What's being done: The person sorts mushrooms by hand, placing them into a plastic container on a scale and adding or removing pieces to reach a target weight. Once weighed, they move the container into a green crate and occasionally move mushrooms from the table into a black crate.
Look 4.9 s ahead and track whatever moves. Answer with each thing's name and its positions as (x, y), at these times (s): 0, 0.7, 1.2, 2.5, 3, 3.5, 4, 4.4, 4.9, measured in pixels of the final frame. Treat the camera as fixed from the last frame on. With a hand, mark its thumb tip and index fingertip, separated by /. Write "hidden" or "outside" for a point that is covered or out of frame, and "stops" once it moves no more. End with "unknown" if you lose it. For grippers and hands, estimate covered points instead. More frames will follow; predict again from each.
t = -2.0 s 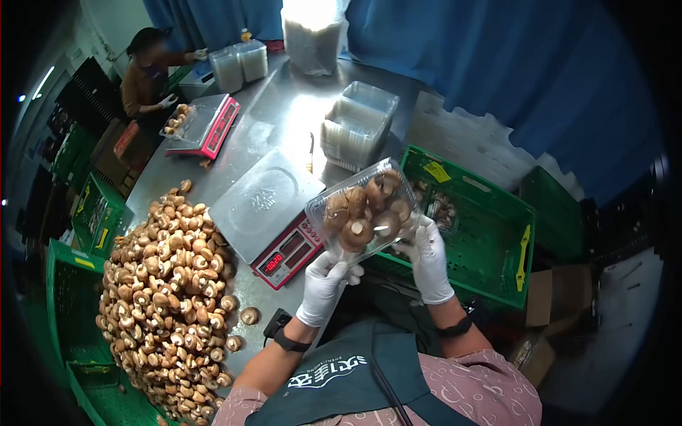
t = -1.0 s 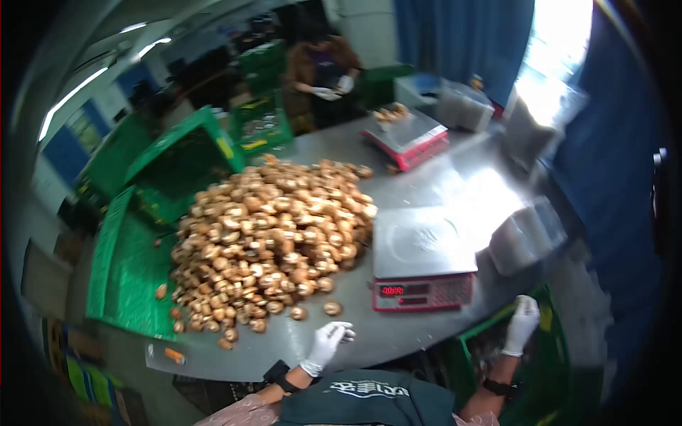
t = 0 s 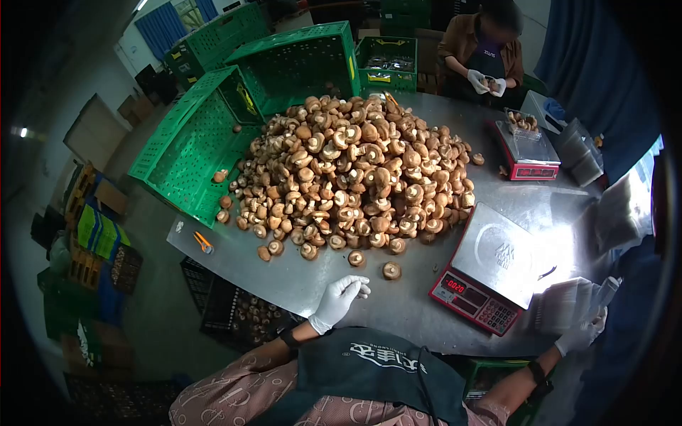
clear plastic clamshell container: (597, 304) (518, 252) stops
brown mushroom: hidden hidden hidden hidden (345, 249) (341, 271) (241, 291) hidden hidden
handful of brown mushrooms: hidden hidden (370, 256) (375, 270) stops
left hand: (358, 284)/(367, 282) (350, 234)/(344, 204) (359, 266)/(360, 238) (358, 284)/(356, 243) (344, 264)/(335, 235) (347, 274)/(350, 261) (247, 293)/(241, 282) (248, 316)/(234, 307) (333, 250)/(336, 236)
right hand: (598, 310)/(603, 309) (426, 271)/(429, 251) (369, 268)/(369, 243) (382, 277)/(385, 259) (385, 249)/(385, 237) (352, 280)/(354, 266) (394, 284)/(393, 279) (402, 279)/(401, 276) (397, 284)/(395, 282)

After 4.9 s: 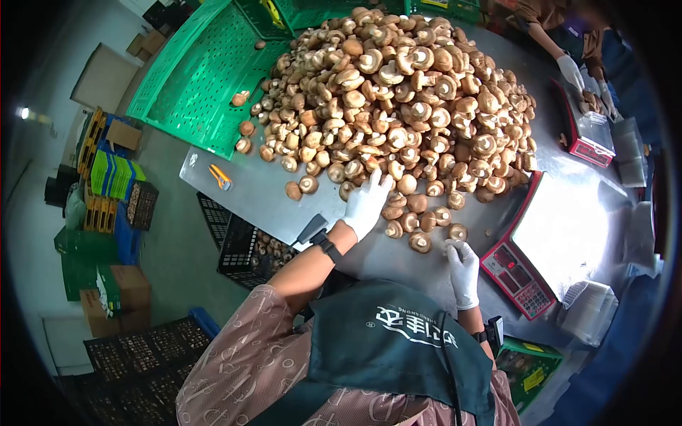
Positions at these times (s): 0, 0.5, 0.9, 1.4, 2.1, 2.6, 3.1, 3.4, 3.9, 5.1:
clear plastic clamshell container: (567, 236) (567, 236) (567, 236) (567, 236) (567, 236) (567, 236) (567, 236) (567, 236) (561, 255) (561, 250)
handful of brown mushrooms: (420, 219) (420, 219) (419, 221) (415, 215) (425, 207) (469, 211) (583, 257) (570, 263) (558, 252) (558, 252)
brown mushroom: hidden (384, 194) (375, 212) (394, 215) hidden hidden hidden hidden hidden hidden
left hand: (379, 195)/(385, 179) (385, 205)/(381, 185) (378, 222)/(373, 201) (410, 233)/(399, 188) (426, 207)/(421, 188) (466, 207)/(470, 191) (601, 259)/(596, 246) (584, 258)/(581, 243) (551, 236)/(557, 227) (454, 185)/(465, 163)
right hand: (450, 247)/(446, 244) (451, 246)/(448, 242) (449, 244)/(464, 226) (419, 244)/(434, 203) (407, 236)/(429, 200) (447, 234)/(476, 195) (574, 272)/(601, 255) (565, 279)/(587, 267) (573, 285)/(581, 277) (527, 264)/(528, 260)

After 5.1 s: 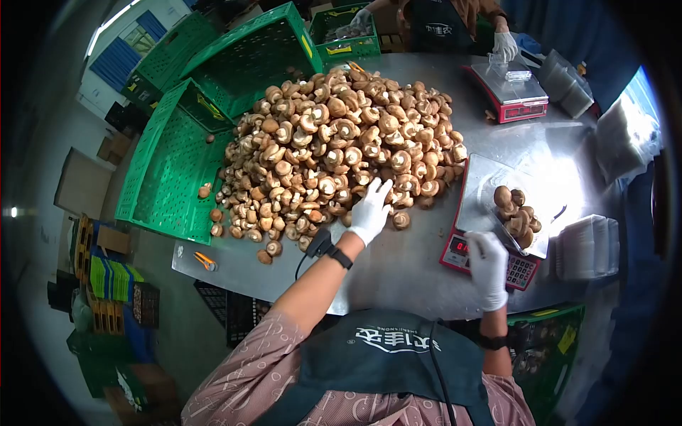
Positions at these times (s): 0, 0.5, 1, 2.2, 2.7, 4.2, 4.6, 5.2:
brown mushroom: hidden (371, 212) (331, 250) hidden hidden hidden hidden hidden
handful of brown mushrooms: hidden hidden hidden (389, 237) (387, 238) (384, 256) (389, 244) (400, 262)
brown mushroom: hidden hidden hidden hidden hidden (355, 236) (354, 232) (339, 238)
left hand: (387, 205)/(388, 183) (374, 212)/(378, 212) (317, 247)/(332, 246) (370, 246)/(368, 229) (382, 238)/(383, 221) (368, 267)/(371, 258) (352, 239)/(353, 226) (331, 247)/(346, 237)
right hand: (472, 241)/(471, 237) (414, 263)/(414, 260) (401, 261)/(402, 259) (403, 237)/(406, 220) (399, 234)/(386, 233) (382, 273)/(379, 257) (386, 258)/(389, 235) (407, 247)/(392, 245)

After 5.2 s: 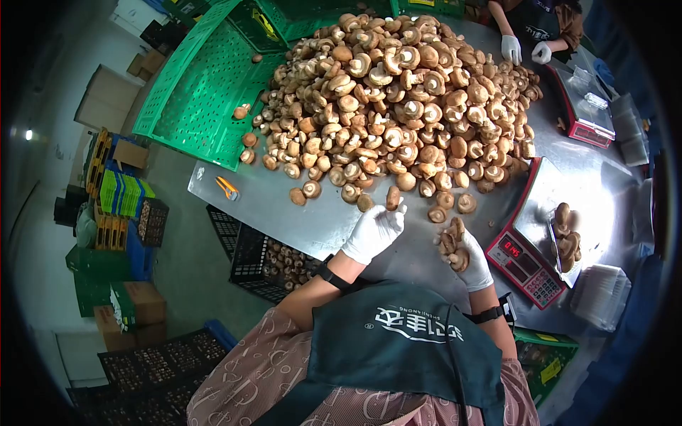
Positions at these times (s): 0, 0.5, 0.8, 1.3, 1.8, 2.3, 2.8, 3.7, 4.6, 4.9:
handful of brown mushrooms: (453, 245) (459, 244) (471, 242) (502, 252) (473, 246) (468, 245) (459, 247) (550, 225) (566, 229) (566, 229)
brown mushroom: (393, 198) (340, 217) (349, 225) (406, 203) (438, 245) (443, 253) (434, 248) (314, 261) hidden hidden
left hand: (383, 206)/(400, 200) (340, 221)/(342, 213) (345, 229)/(348, 220) (399, 210)/(403, 200) (454, 238)/(451, 239) (455, 241)/(457, 240) (450, 250)/(449, 243) (308, 239)/(313, 239) (460, 225)/(463, 208) (457, 251)/(468, 239)
right hand: (467, 232)/(448, 223) (478, 232)/(457, 219) (498, 221)/(467, 214) (536, 241)/(507, 224) (505, 234)/(480, 223) (498, 232)/(479, 222) (465, 246)/(471, 224) (540, 224)/(562, 210) (591, 232)/(596, 226) (593, 232)/(599, 226)

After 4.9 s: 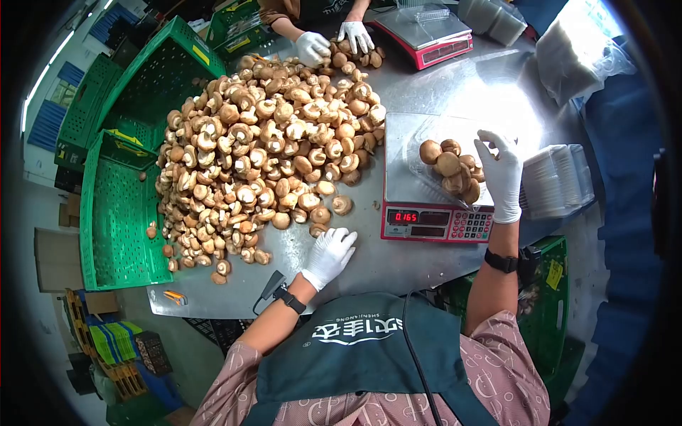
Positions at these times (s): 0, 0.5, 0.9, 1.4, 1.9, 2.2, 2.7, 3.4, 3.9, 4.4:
clear plastic clamshell container: (452, 168) (452, 168) (463, 174) (465, 174) (459, 177) (466, 173) (459, 189) (404, 271) (413, 264) (524, 336)
brown mushroom: (319, 230) (378, 200) (434, 171) (432, 175) (436, 173) (433, 175) hidden hidden hidden hidden
left hand: (353, 251)/(354, 236) (422, 172)/(417, 140) (424, 194)/(439, 172) (445, 180)/(442, 163) (450, 178)/(449, 157) (420, 160)/(412, 148) (421, 194)/(422, 174) (364, 293)/(361, 289) (374, 301)/(378, 304) (428, 309)/(434, 304)
right hand: (478, 144)/(481, 133) (510, 145)/(504, 139) (504, 160)/(504, 156) (514, 145)/(496, 137) (501, 153)/(508, 147) (514, 182)/(516, 157) (492, 224)/(497, 198) (431, 303)/(424, 310) (433, 311)/(437, 287) (526, 344)/(525, 340)

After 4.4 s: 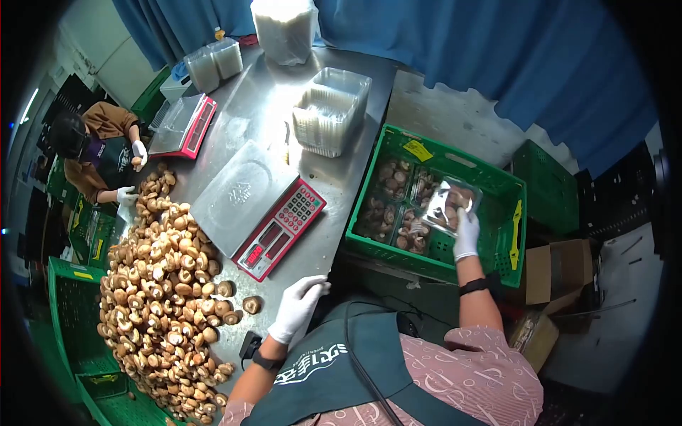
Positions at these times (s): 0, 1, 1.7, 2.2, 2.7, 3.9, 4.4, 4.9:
clear plastic clamshell container: hidden (322, 94) (330, 80) (269, 172) (234, 188) stops
handful of brown mushrooms: hidden hidden hidden (225, 311) (223, 307) (240, 312) (231, 321) (239, 320)
left hand: (320, 287)/(324, 279) (264, 314)/(268, 308) (257, 335)/(259, 329) (256, 338)/(246, 333) (200, 318)/(190, 315) (217, 328)/(203, 324) (249, 332)/(210, 335) (257, 337)/(215, 328)
right hand: (460, 208)/(459, 206) (326, 112)/(324, 108) (341, 86)/(345, 78) (283, 188)/(275, 182) (231, 308)/(211, 297) (264, 327)/(233, 322) (239, 321)/(204, 304) (265, 315)/(222, 312)

